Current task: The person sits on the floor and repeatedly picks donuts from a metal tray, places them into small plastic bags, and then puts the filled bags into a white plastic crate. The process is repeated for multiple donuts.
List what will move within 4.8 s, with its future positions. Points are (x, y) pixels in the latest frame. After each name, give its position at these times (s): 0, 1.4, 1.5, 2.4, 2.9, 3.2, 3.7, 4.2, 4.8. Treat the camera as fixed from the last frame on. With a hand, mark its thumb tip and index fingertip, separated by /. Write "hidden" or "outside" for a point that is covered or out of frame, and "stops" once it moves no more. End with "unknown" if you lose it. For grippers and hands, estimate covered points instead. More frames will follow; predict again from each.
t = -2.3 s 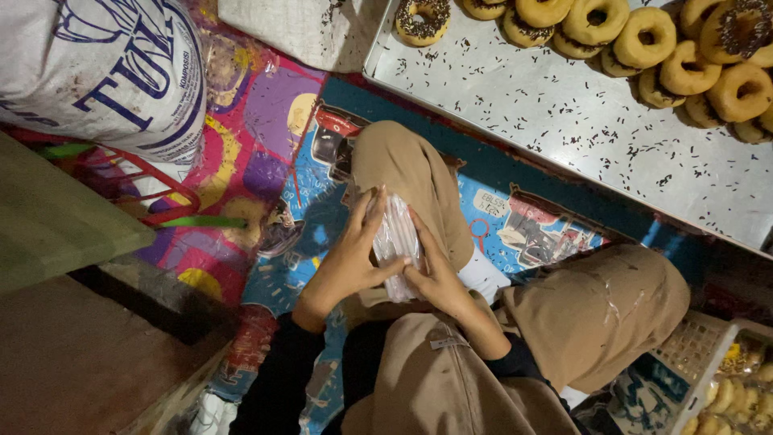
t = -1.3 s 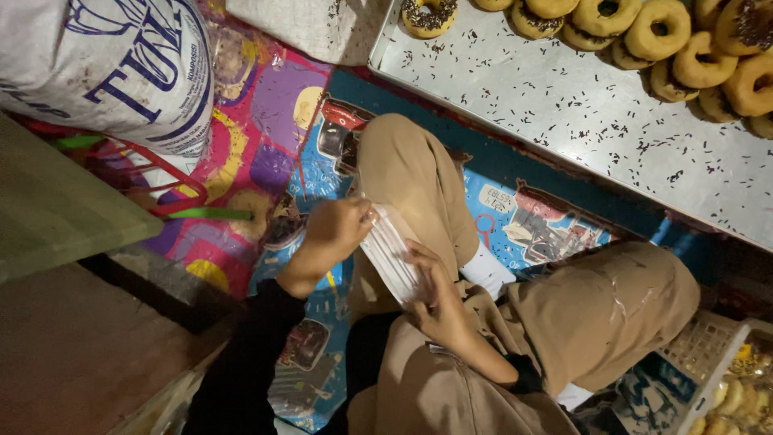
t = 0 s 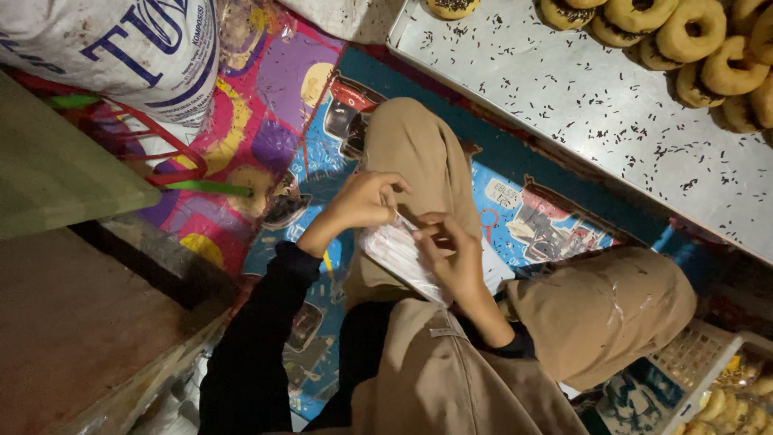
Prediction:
stack of clear plastic bags with yellow print: (405, 256) (396, 266) (396, 265) (334, 186) stops
stack of clear plastic bags with yellow print: hidden hidden hidden (501, 241) (528, 274) (506, 279) (521, 247) (527, 257) (494, 278)
small clear plastic bag: hidden hidden hidden hidden hidden hidden hidden (536, 288) (563, 299)
left hand: (395, 219)/(409, 195) (389, 251)/(347, 210) (376, 255)/(345, 219) (471, 224)/(460, 187) (503, 235)/(519, 257) (495, 235)/(513, 247) (545, 278)/(541, 226) (552, 294)/(547, 226) (503, 254)/(520, 283)
right hand: (421, 238)/(423, 222) (412, 251)/(409, 243) (436, 249)/(430, 245) (551, 242)/(555, 232) (539, 280)/(552, 245) (507, 282)/(519, 263) (527, 290)/(536, 277) (569, 280)/(571, 264) (609, 281)/(607, 289)

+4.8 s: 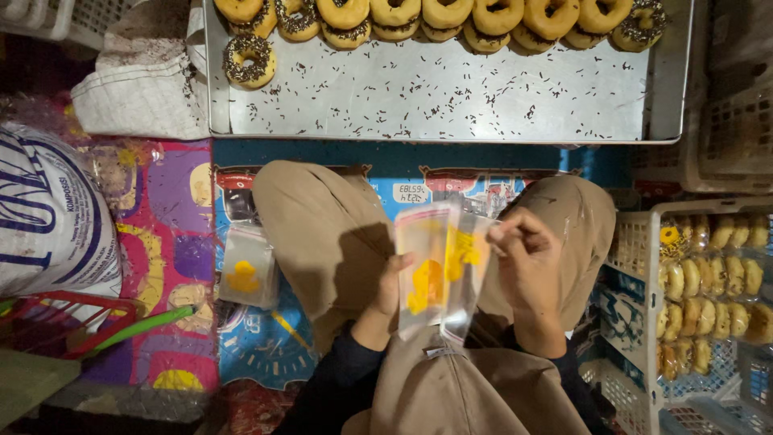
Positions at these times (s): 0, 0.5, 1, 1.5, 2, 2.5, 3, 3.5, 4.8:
stack of clear plastic bags with yellow print: (423, 268) (434, 212) (440, 188) (443, 183) stops
small clear plastic bag: (467, 266) (575, 254) (521, 227) (458, 264) (451, 272) (436, 176) (494, 180) (325, 166) (393, 225)
chocolate sprinkle donut: hidden hidden hidden hidden hidden outside outside outside (442, 243)
left hand: (411, 248)/(442, 263) (411, 193)/(427, 196) (444, 188)/(434, 182) (454, 220)/(466, 224) (432, 217)/(440, 212) (429, 165)/(415, 165) (448, 222)/(439, 184) (290, 160)/(305, 148) (410, 231)/(374, 201)
right hand: (495, 230)/(498, 237) (622, 244)/(627, 241) (557, 236)/(574, 217) (479, 274)/(473, 244) (446, 244)/(447, 228) (450, 189)/(451, 183) (456, 222)/(465, 202) outside (442, 266)/(433, 252)

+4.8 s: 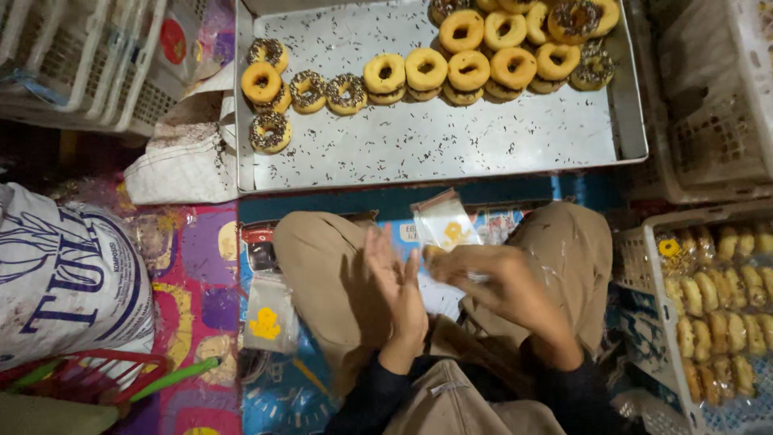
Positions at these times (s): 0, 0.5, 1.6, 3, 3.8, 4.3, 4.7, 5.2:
small clear plastic bag: (399, 256) (463, 262) (378, 226) (392, 211) stops
chocolate sprinkle donut: (437, 260) (467, 257) (380, 223) (392, 210) stops
small clear plastic bag: hidden hidden (438, 230) (316, 201) (380, 215) (468, 275) (442, 292) (360, 238)
chocolate sprinkle donut: (425, 69) (425, 69) (425, 69) (421, 60) (391, 221) (472, 275) (443, 293) (358, 234)
left hand: (410, 254)/(378, 233) (458, 295)/(455, 292) (362, 230)/(358, 233) (285, 197)/(298, 189) (378, 212)/(366, 177) (449, 295)/(441, 286) (430, 292)/(426, 287) (353, 240)/(345, 248)
right hand: (439, 281)/(429, 266) (470, 307)/(466, 290) (435, 217)/(443, 218) (410, 74)/(440, 51) (422, 263)/(418, 224) (497, 279)/(480, 275) (549, 211)/(553, 197) (391, 242)/(389, 250)

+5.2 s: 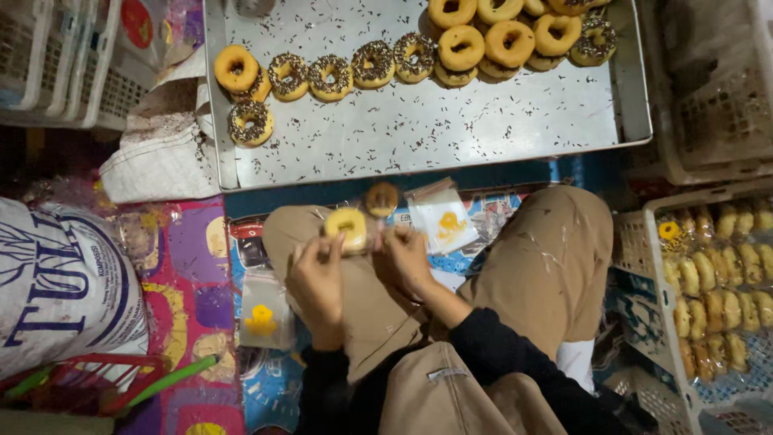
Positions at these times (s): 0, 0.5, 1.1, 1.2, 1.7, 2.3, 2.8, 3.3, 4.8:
small clear plastic bag: (382, 199) hidden hidden hidden hidden hidden hidden hidden (501, 219)
chocolate sprinkle donut: (382, 198) hidden hidden hidden hidden hidden hidden hidden (504, 222)
small clear plastic bag: (348, 232) (378, 195) (376, 195) (376, 195) (376, 195) (376, 195) (376, 195) (376, 195) (510, 213)
chocolate sprinkle donut: (345, 228) (378, 195) (376, 194) (376, 194) (376, 194) (376, 194) (376, 194) (376, 194) (510, 213)
small clear plastic bag: hidden (429, 211) (469, 185) (407, 196) (322, 202) (370, 225) (455, 276) (398, 303) (512, 209)
chocolate sprinkle donut: (460, 47) (460, 47) (460, 47) (460, 47) (445, 84) (376, 223) (457, 272) (398, 298) (506, 210)
left hand: (340, 238)/(332, 246) (371, 190)/(360, 181) (456, 240)/(432, 195) (379, 201)/(390, 178) (290, 203)/(307, 189) (370, 234)/(345, 185) (436, 297)/(429, 292) (370, 251)/(369, 251) (507, 235)/(493, 200)
right hand: (381, 233)/(380, 242) (434, 207)/(432, 198) (445, 235)/(449, 193) (425, 249)/(416, 209) (434, 107)/(460, 65) (414, 267)/(411, 224) (475, 302)/(453, 285) (483, 250)/(486, 226) (505, 244)/(520, 198)

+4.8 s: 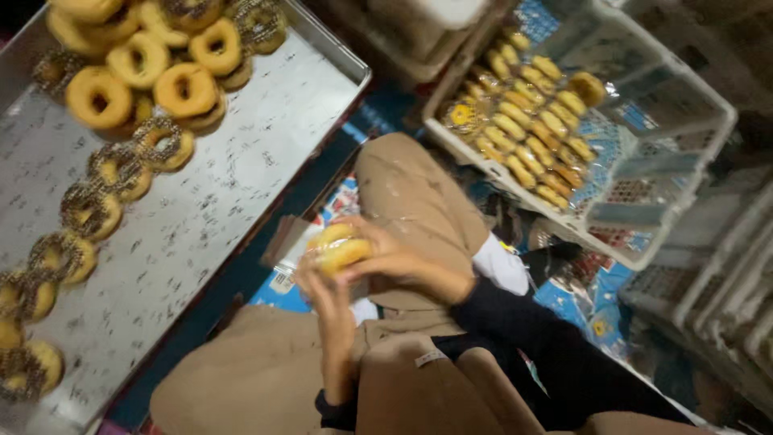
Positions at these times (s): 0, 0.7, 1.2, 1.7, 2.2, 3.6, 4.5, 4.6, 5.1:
small clear plastic bag: (337, 254) (608, 128) hidden hidden hidden hidden hidden hidden hidden
chocolate sprinkle donut: (339, 256) (608, 128) hidden hidden hidden hidden hidden hidden hidden
small clear plastic bag: (336, 248) (608, 128) hidden hidden hidden hidden hidden hidden hidden
chocolate sprinkle donut: (336, 248) (608, 128) hidden hidden hidden hidden hidden hidden hidden
small clear plastic bag: (335, 244) (608, 128) hidden hidden hidden hidden hidden hidden hidden
chocolate sprinkle donut: (335, 244) (610, 126) hidden hidden hidden hidden hidden hidden hidden
small clear plastic bag: hidden hidden hidden hidden (298, 269) (209, 364) outside (249, 427) outside
chocolate sprinkle donut: (186, 91) (186, 91) (186, 91) (186, 91) (186, 91) (263, 350) outside (246, 422) outside
left hand: (343, 274)/(312, 251) (258, 352)/(262, 330) (253, 365)/(258, 343) (289, 353)/(285, 341) (312, 282)/(286, 281) (153, 394)/(146, 361) outside outside outside
right hand: (353, 276)/(338, 225) (586, 134)/(624, 98) (605, 123)/(614, 106) (566, 119)/(560, 107) (306, 271)/(298, 262) (271, 380)/(247, 328) outside outside (320, 278)/(320, 261)

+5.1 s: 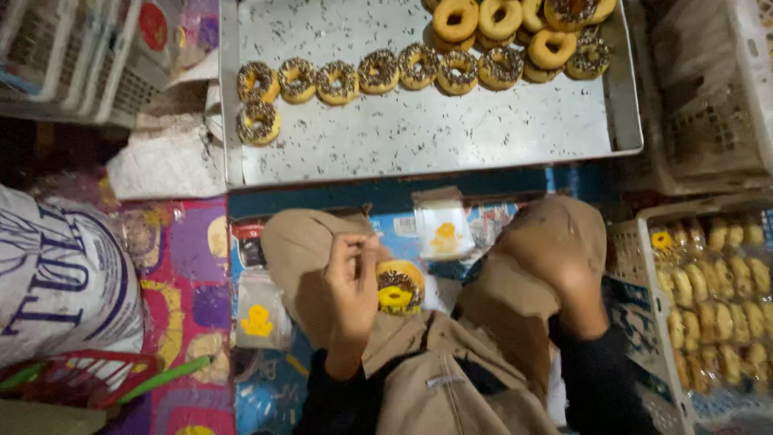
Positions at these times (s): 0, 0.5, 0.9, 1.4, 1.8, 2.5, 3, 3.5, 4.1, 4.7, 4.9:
small clear plastic bag: (397, 290) (350, 255) (376, 199) stops
chocolate sprinkle donut: (397, 285) (349, 254) (376, 197) stops
small clear plastic bag: hidden hidden (437, 212) (435, 198) (509, 184) (344, 194) (390, 203) (405, 217) (398, 211) (398, 224) (388, 224)
chocolate sprinkle donut: (570, 10) (570, 10) (570, 10) (570, 10) (570, 10) outside (480, 208) (453, 222) (467, 232) (456, 245) (448, 238)
left hand: (374, 238)/(373, 237) (331, 247)/(325, 259) (392, 199)/(383, 200) (434, 209)/(427, 203) (513, 252)/(510, 213) (314, 179)/(324, 173) (368, 198)/(373, 183) (389, 213)/(383, 196) (400, 219)/(402, 206) (410, 221)/(410, 218) (417, 238)/(416, 217)
right hand: (501, 225)/(506, 215) (393, 249)/(398, 258) (440, 211)/(439, 206) (443, 210)/(444, 207) (470, 237)/(471, 215) (553, 17)/outside (474, 234)/(501, 195) (451, 242)/(474, 198) (470, 253)/(483, 212) (468, 267)/(469, 227) (457, 256)/(463, 217)

